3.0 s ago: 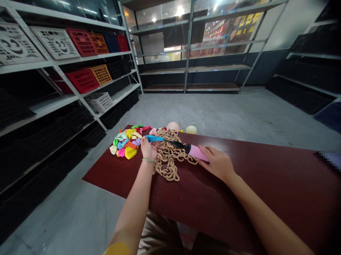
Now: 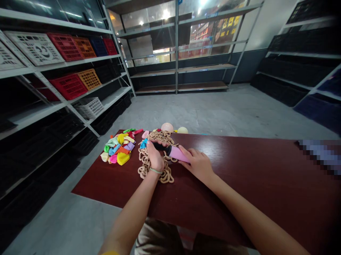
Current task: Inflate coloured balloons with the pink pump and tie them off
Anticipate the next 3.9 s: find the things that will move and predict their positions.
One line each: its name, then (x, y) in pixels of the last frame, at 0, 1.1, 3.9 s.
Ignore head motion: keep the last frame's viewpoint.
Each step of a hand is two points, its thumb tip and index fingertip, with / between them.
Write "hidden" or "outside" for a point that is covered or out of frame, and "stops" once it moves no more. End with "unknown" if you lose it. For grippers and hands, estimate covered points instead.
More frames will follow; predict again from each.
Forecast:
blue balloon: (144, 144) (136, 131) (120, 144)
pink hand pump: (177, 154) (179, 154) (190, 148)
left hand: (149, 140)/(155, 141) (152, 133)/(152, 137) (143, 140)/(144, 144)
right hand: (181, 161)/(180, 147) (184, 161)/(187, 153) (201, 152)/(198, 143)

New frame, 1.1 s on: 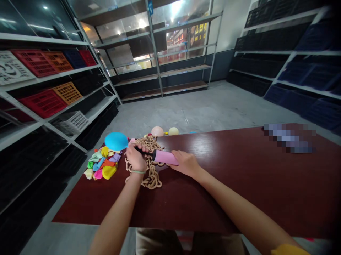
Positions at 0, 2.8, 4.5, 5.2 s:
blue balloon: (116, 142) (102, 158) (105, 159) hidden
pink hand pump: (164, 157) (174, 149) (165, 153) (168, 151)
left hand: (133, 141)/(134, 145) (127, 150)/(128, 154) (131, 149)/(135, 154) unknown
right hand: (170, 163)/(172, 155) (185, 152)/(181, 143) (177, 153)/(171, 145) (180, 151)/(174, 143)

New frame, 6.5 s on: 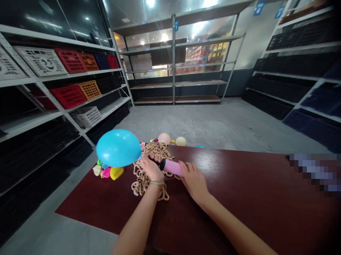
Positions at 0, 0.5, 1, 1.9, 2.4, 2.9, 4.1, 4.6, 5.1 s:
blue balloon: (119, 148) (103, 157) (122, 140) (107, 159) (112, 147) (97, 160) (113, 150) (97, 168) (113, 153)
pink hand pump: (172, 167) (182, 162) (173, 164) (179, 163) (173, 166) (183, 163) (173, 166) (181, 164) (178, 164)
left hand: (145, 153)/(147, 156) (133, 152)/(133, 156) (147, 151)/(148, 155) (141, 150)/(142, 155) (146, 150)/(148, 156) (136, 151)/(136, 155) (142, 151)/(146, 157) (129, 152)/(134, 156) (137, 150)/(142, 154)
right hand: (183, 172)/(180, 162) (194, 165)/(188, 156) (185, 169)/(181, 159) (192, 166)/(186, 157) (183, 171)/(179, 161) (196, 165)/(191, 156) (186, 172)/(180, 160) (193, 169)/(187, 159) (191, 170)/(185, 159)

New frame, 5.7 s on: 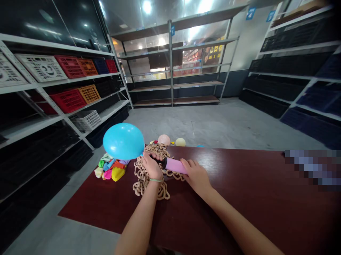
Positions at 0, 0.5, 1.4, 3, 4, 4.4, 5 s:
blue balloon: (124, 142) (114, 138) (92, 129) (177, 142) (184, 138) (178, 145) (181, 145)
pink hand pump: (174, 166) (181, 164) (174, 164) (168, 168) stops
right hand: (186, 172)/(181, 161) (194, 168)/(189, 158) (183, 171)/(181, 160) (171, 161)/(160, 157) (176, 159)/(164, 157) (172, 173)/(162, 170) (168, 174)/(165, 176)

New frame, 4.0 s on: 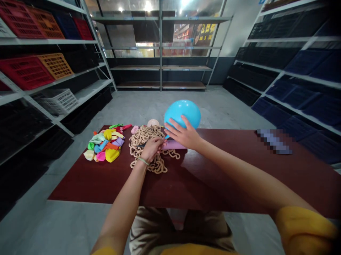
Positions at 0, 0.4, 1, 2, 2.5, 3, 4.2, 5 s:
blue balloon: (182, 117) (175, 124) (177, 124) (171, 119) (166, 118) (156, 110) (156, 119) (159, 120)
short beige cord: hidden hidden (163, 155) (155, 131) (160, 132) (157, 131) (157, 128) (162, 127)
left hand: (166, 138)/(166, 142) (157, 135)/(157, 139) (159, 135)/(159, 139) (156, 134)/(156, 135) (154, 133)/(156, 136) (151, 131)/(153, 134) (152, 135)/(154, 130) (160, 134)/(161, 139)
right hand: (173, 137)/(162, 135) (170, 150)/(160, 147) (168, 150)/(164, 152) (160, 129)/(159, 129) (168, 133)/(165, 134) (162, 128)/(162, 130) (162, 123)/(161, 124) (164, 124)/(164, 120)

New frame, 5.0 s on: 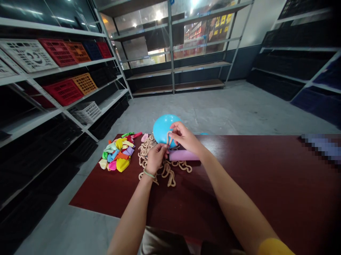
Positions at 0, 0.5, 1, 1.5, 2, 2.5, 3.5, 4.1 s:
blue balloon: (167, 129) (177, 129) (172, 129) (164, 128) (166, 129) (169, 128) (158, 126) (161, 127)
short beige cord: (169, 137) (172, 148) (162, 144) (161, 143) (162, 141) (162, 143) (157, 145) (155, 145)
left hand: (168, 145)/(169, 149) (172, 151)/(172, 153) (164, 145)/(167, 153) (161, 143)/(166, 148) (162, 142)/(161, 145) (166, 145)/(164, 148) (160, 144)/(159, 146) (158, 143)/(159, 143)
right hand: (170, 134)/(171, 130) (165, 140)/(163, 139) (165, 141)/(167, 143) (170, 136)/(169, 137) (170, 139)/(171, 141) (167, 143)/(166, 144) (163, 144)/(161, 144) (167, 140)/(168, 142)

